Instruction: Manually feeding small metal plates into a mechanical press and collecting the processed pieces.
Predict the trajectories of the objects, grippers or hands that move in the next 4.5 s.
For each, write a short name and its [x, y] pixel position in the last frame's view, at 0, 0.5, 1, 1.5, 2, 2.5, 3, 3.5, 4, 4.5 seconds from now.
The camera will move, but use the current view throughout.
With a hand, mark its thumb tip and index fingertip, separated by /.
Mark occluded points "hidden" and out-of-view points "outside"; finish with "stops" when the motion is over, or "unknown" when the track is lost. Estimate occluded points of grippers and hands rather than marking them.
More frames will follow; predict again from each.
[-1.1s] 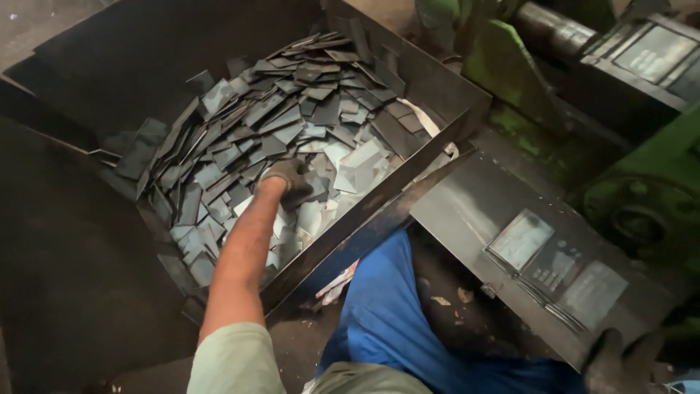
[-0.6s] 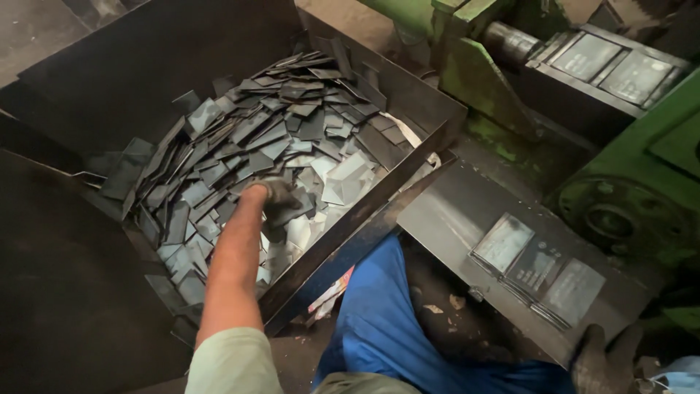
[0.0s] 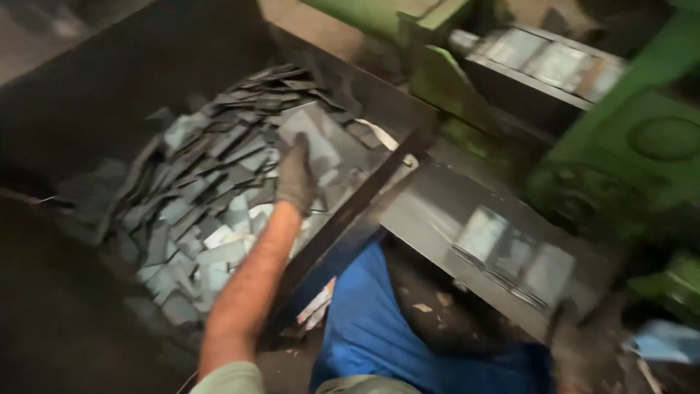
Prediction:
bunch of small metal plates: [312, 137] [527, 275] [445, 273] [482, 308] [472, 305] [552, 336] [576, 324] [562, 325] [557, 329] [557, 332]
gray rectangular metal plate: [514, 48] [514, 48] [514, 48] [514, 48] [514, 48] [514, 48] [561, 21] [502, 85] [497, 235] [520, 241]
left hand: [309, 143]/[304, 132] [524, 283]/[520, 251] [450, 283]/[472, 284] [471, 334]/[488, 328] [467, 341]/[481, 333] [495, 264]/[514, 253] [546, 46]/[516, 34] [454, 97]/[457, 93] [466, 229]/[462, 224] [481, 262]/[500, 207]
right hand: [575, 318]/[624, 311] [554, 306]/[567, 288] [452, 344]/[493, 283] [475, 358]/[489, 301] [462, 354]/[475, 302] [520, 342]/[588, 305] [582, 320]/[608, 318] [527, 328]/[611, 308] [522, 329]/[604, 307] [521, 334]/[599, 309]

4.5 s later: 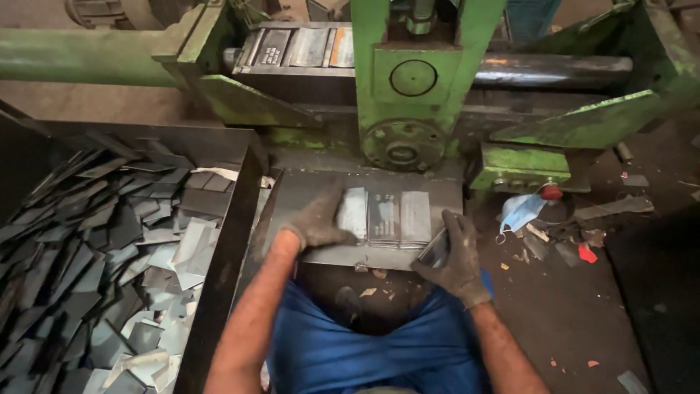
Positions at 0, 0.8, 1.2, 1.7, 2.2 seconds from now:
gray rectangular metal plate: [308, 47] [308, 47] [308, 47] [287, 17] [378, 202]
left hand: [353, 234]/[340, 180] [351, 245]/[366, 181] [317, 43]/[305, 34] [273, 16]/[266, 23] [371, 216]/[366, 213]

